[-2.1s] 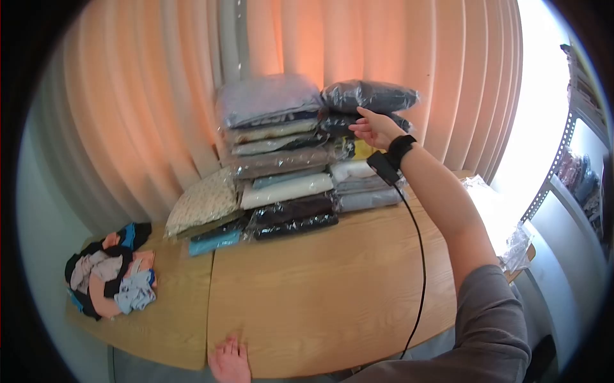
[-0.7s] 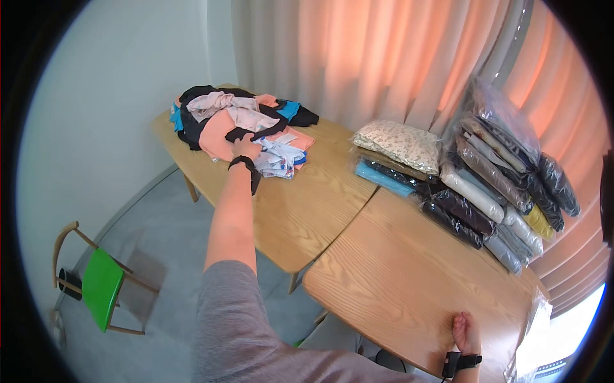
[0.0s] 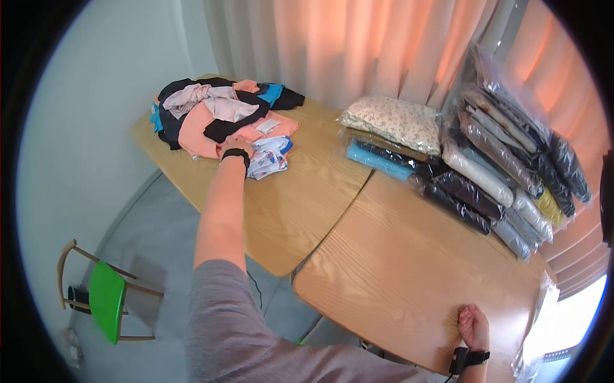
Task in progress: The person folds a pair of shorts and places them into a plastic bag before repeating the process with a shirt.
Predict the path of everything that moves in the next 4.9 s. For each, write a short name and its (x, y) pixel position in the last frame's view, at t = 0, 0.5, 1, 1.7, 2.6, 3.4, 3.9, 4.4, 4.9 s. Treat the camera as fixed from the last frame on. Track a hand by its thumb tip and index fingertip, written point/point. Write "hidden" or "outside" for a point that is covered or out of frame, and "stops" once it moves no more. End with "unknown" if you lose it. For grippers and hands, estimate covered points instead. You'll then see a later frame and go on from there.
light blue cartoon-print shorts: (267, 159) (373, 260) (433, 315) (485, 275) (501, 302) (541, 315) (529, 344) (513, 371) (518, 375)
light blue cartoon-print shorts: (276, 151) (394, 258) (460, 342) (539, 310) (517, 313) (531, 380) stops
left hand: (251, 151)/(238, 137) (373, 236)/(363, 230) (464, 348)/(481, 334) (530, 153)/(521, 151) (571, 209)/(562, 209) (568, 267)/(563, 252) (555, 300)/(560, 295) (553, 339)/(550, 341) (545, 367)/(547, 356)
right hand: (475, 305)/(471, 308) (475, 309)/(470, 312) (468, 339)/(466, 329) unknown

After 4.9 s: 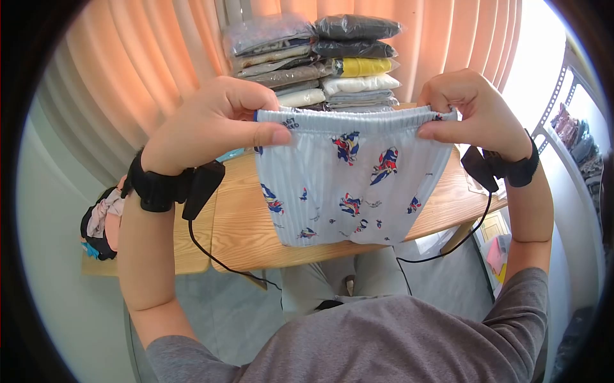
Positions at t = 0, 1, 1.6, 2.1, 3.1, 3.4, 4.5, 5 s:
light blue cartoon-print shorts: (347, 177) (338, 149) (322, 239) (322, 203) (327, 220) (331, 223) (341, 209) (294, 180)
left hand: (281, 143)/(270, 139) (225, 105)/(227, 71) (304, 189)/(307, 168) (286, 124)/(294, 126) (328, 165)/(323, 174) (327, 179)/(325, 182) (326, 169)/(331, 157) (265, 118)/(273, 101)
right hand: (425, 140)/(447, 117) (450, 107)/(444, 61) (335, 191)/(321, 176) (326, 163)/(321, 151) (334, 191)/(334, 176) (337, 197)/(336, 185) (341, 175)/(337, 156) (354, 228)/(357, 215)

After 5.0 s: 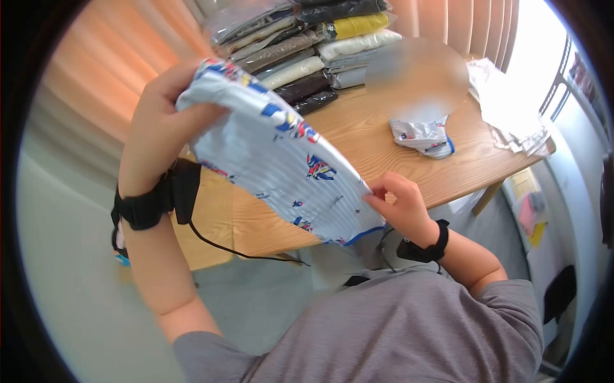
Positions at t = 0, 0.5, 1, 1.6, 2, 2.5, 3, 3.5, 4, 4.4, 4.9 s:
light blue cartoon-print shorts: (283, 163) (258, 169) (285, 165) (308, 199) (300, 198) (304, 194) (307, 194) (306, 203) (305, 205) (299, 203) (330, 183)
left hand: (224, 108)/(232, 87) (163, 92)/(164, 80) (154, 116)/(158, 112) (246, 207)/(249, 207) (309, 227)/(304, 220) (323, 216)/(312, 211) (309, 216)/(305, 207) (331, 240)/(324, 231) (258, 235)/(239, 233) (240, 194)/(238, 188) (353, 216)/(344, 195)
right hand: (367, 202)/(368, 187) (353, 220)/(354, 212) (397, 177)/(395, 172) (379, 165)/(379, 149) (379, 192)/(376, 183) (383, 179)/(383, 175) (384, 179)/(387, 176) (382, 167)/(392, 166) (381, 184)/(387, 167) (371, 191)/(368, 185) (368, 183)/(375, 165)

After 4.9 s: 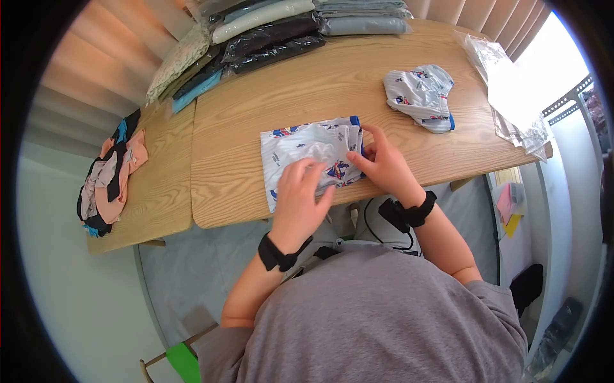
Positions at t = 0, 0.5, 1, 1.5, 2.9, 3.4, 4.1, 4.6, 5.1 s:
light blue cartoon-print shorts: (307, 151) (288, 163) stops
light blue cartoon-print shorts: (420, 96) (418, 92) (423, 99) (418, 138) (466, 149) (482, 116) (508, 129) (451, 124) (454, 145)
left hand: (332, 190)/(323, 164) (297, 202)/(281, 171) (308, 172)/(296, 128) (429, 103)/(428, 106) (546, 47)/(486, 31) (517, 23)/outside unknown
right hand: (354, 152)/(364, 129) (440, 115)/(432, 96) (440, 76)/(434, 71) (448, 122)/(447, 108) (587, 181)/(586, 160) unknown

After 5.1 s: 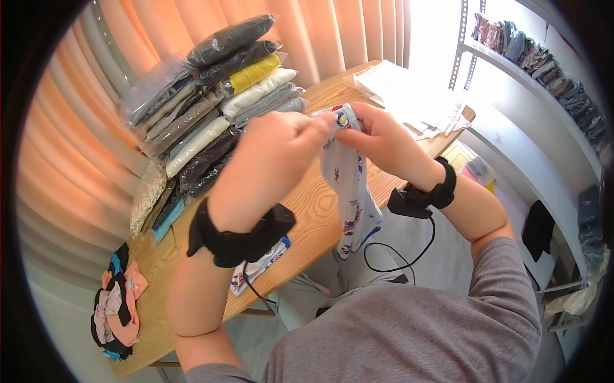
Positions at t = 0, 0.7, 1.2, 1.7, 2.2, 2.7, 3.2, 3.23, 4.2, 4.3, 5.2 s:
light blue cartoon-print shorts: (261, 265) (261, 265) (261, 265) (261, 265) (261, 265) (261, 265) (254, 224) (251, 227) (243, 245) (238, 246) (204, 283)
light blue cartoon-print shorts: (350, 180) (303, 191) (273, 180) (278, 196) (298, 217) (319, 202) (329, 209) (327, 209) (324, 207) (324, 204) (247, 249)
left hand: (330, 119)/(315, 147) (306, 133)/(296, 127) (219, 111)/(221, 108) (195, 159)/(204, 164) (229, 203)/(229, 202) (347, 181)/(328, 163) (281, 238)/(277, 236) (276, 240)/(272, 238) (243, 237)/(247, 236) (216, 245)/(222, 239) (183, 302)/(185, 294)
right hand: (341, 132)/(341, 127) (329, 195)/(318, 163) (339, 207)/(333, 203) (361, 178)/(355, 183) (330, 241)/(321, 219) (362, 173)/(357, 180) (354, 191)/(373, 174) (354, 194)/(373, 178) (351, 189)/(344, 186) (346, 180)/(339, 177) (259, 225)/(256, 224)

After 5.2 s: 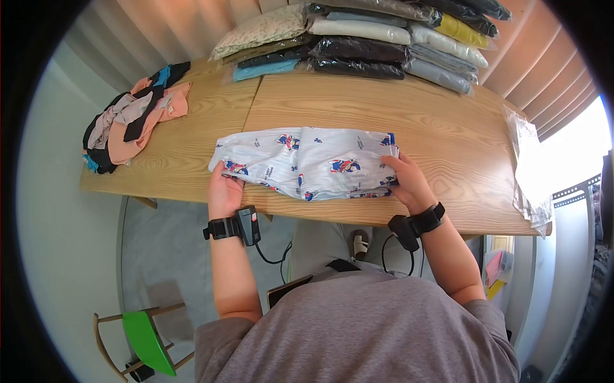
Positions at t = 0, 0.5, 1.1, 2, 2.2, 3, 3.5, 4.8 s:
light blue cartoon-print shorts: (264, 159) (263, 155) (343, 160) (353, 160) (352, 154) stops
clear plastic bag: hidden hidden hidden hidden hidden (521, 165) (520, 177) (525, 188)
left hand: (220, 160)/(228, 153) (217, 149)/(228, 139) (371, 202)/(373, 160) (348, 225)/(344, 182) (346, 227)/(347, 184) (344, 223)/(343, 183) (356, 202)/(346, 161) (521, 202)/(523, 189)
right hand: (384, 156)/(377, 150) (385, 161)/(379, 154) (401, 146)/(379, 152) (397, 157)/(409, 125) (386, 161)/(401, 151) (518, 177)/(524, 173) (519, 196)/(518, 193) (530, 220)/(537, 207)

